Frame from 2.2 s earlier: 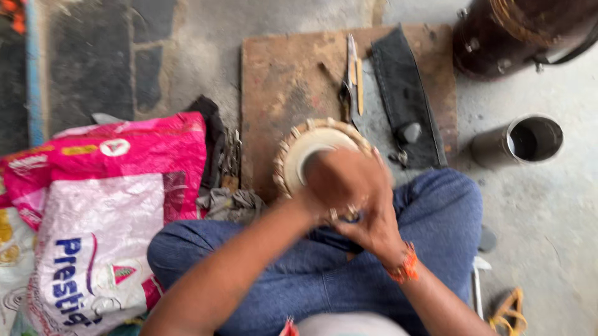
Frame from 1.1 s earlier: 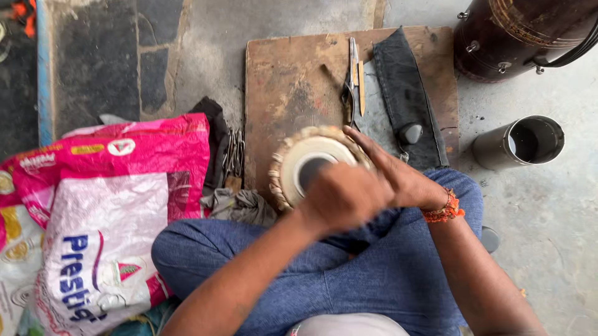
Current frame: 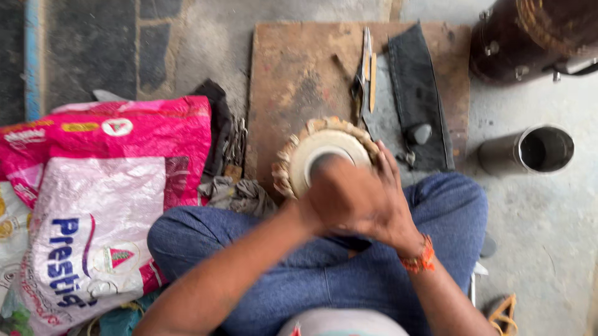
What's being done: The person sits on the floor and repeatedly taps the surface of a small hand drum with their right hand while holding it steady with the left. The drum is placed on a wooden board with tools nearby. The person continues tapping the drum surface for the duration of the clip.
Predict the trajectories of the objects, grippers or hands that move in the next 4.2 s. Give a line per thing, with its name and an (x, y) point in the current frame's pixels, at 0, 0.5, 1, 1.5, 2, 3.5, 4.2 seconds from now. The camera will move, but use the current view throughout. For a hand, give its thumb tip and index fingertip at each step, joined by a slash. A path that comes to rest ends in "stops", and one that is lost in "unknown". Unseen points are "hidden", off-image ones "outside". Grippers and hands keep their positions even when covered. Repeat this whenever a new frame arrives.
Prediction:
small tabla drum with cream head, black centre and braided rim: (328, 168) (327, 173) (327, 167) (327, 173) (326, 168) (319, 156) (331, 165)
left hand: (376, 190)/(372, 185) (348, 143)/(339, 138) (377, 191)/(369, 189) (345, 131)/(338, 135) (376, 162)/(371, 163) (369, 134)/(362, 125) (379, 153)/(374, 142)
right hand: (344, 224)/(375, 152) (342, 222)/(379, 151) (348, 210)/(379, 148) (340, 217)/(379, 146) (340, 221)/(375, 149) (337, 206)/(354, 138) (354, 206)/(382, 134)

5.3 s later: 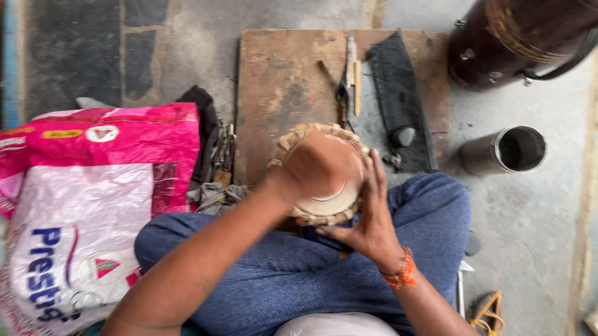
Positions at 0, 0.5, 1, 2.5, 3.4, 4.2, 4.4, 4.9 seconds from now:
left hand: (357, 169)/(350, 163) (360, 218)/(358, 202) (358, 173)/(349, 155) (339, 139)/(341, 142) (380, 176)/(365, 182) (358, 137)/(349, 134) (385, 188)/(378, 182) (353, 137)/(344, 134)
right hand: (321, 228)/(367, 159) (324, 213)/(368, 152) (321, 229)/(368, 157) outside outside/(437, 329) (324, 224)/(373, 163) (344, 204)/(371, 170) (325, 222)/(374, 160)

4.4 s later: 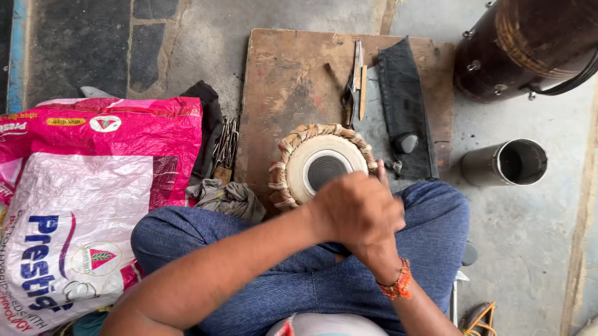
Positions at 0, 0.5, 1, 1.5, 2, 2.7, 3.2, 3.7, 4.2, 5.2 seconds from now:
left hand: (388, 194)/(380, 187) (358, 141)/(349, 137) (370, 150)/(361, 146) (361, 141)/(349, 137) (363, 134)/(350, 130) (363, 137)/(352, 134) (376, 171)/(365, 164) (367, 156)/(357, 151) (366, 144)/(356, 139) (373, 144)/(364, 139)
right hand: (345, 207)/(373, 175) (325, 224)/(377, 165) (328, 225)/(376, 168) (327, 224)/(357, 171) (328, 220)/(378, 162) (329, 220)/(378, 163) (330, 219)/(364, 168) (325, 221)/(376, 164) (328, 220)/(379, 166) (329, 225)/(375, 175)

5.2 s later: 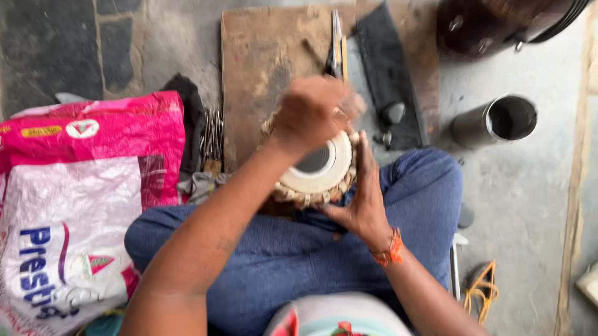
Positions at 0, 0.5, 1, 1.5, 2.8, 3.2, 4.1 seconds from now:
left hand: (356, 118)/(346, 114) (372, 126)/(360, 117) (364, 130)/(356, 126) (368, 132)/(357, 125) (358, 173)/(346, 167) (359, 192)/(348, 182) (342, 143)/(325, 132)
right hand: (323, 205)/(363, 149) (323, 208)/(366, 147) (320, 197)/(345, 145) (323, 203)/(365, 147) (318, 206)/(359, 137) (330, 188)/(367, 133) (320, 206)/(366, 137)

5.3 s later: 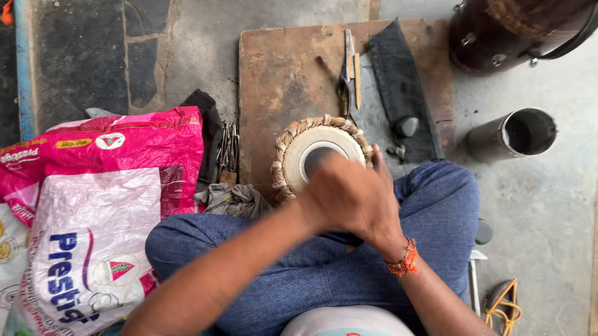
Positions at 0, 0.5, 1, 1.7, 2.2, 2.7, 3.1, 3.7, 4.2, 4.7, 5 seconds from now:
left hand: (375, 184)/(364, 176) (368, 161)/(357, 158) (353, 126)/(342, 126) (348, 130)/(341, 139) (373, 180)/(363, 176) (372, 177)/(360, 176) (364, 158)/(355, 156) (364, 160)/(359, 157) (369, 164)/(360, 162) (366, 162)/(359, 156) (356, 136)/(346, 135)
right hand: (340, 200)/(378, 146) (331, 219)/(375, 156) (334, 215)/(377, 153) (364, 212)/(374, 146) (341, 221)/(361, 164) (339, 220)/(373, 160) (341, 216)/(378, 155) (341, 223)/(360, 167) (342, 213)/(370, 157) (343, 212)/(376, 151) (339, 213)/(375, 153)

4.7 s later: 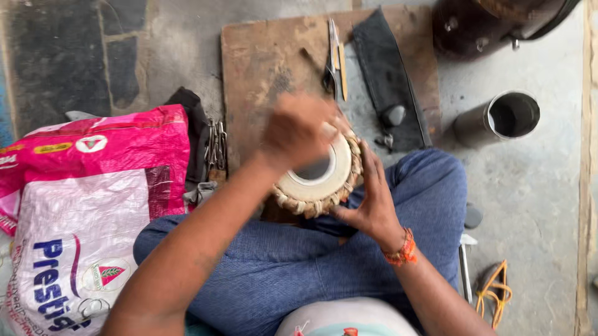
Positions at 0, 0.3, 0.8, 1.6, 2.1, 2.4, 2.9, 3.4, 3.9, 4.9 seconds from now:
left hand: (353, 153)/(345, 148) (341, 127)/(331, 127) (350, 128)/(336, 130) (355, 147)/(344, 147) (363, 173)/(354, 170) (371, 195)/(363, 191) (359, 123)/(337, 114) (361, 149)/(359, 141) (369, 188)/(362, 176) (352, 181)/(330, 174)
right hand: (332, 204)/(363, 142) (329, 206)/(361, 144) (330, 208)/(362, 144) (330, 208)/(355, 149) (331, 209)/(354, 151) (337, 192)/(350, 149) (328, 208)/(360, 147) (331, 209)/(359, 145) (337, 201)/(343, 154) (328, 215)/(362, 146)

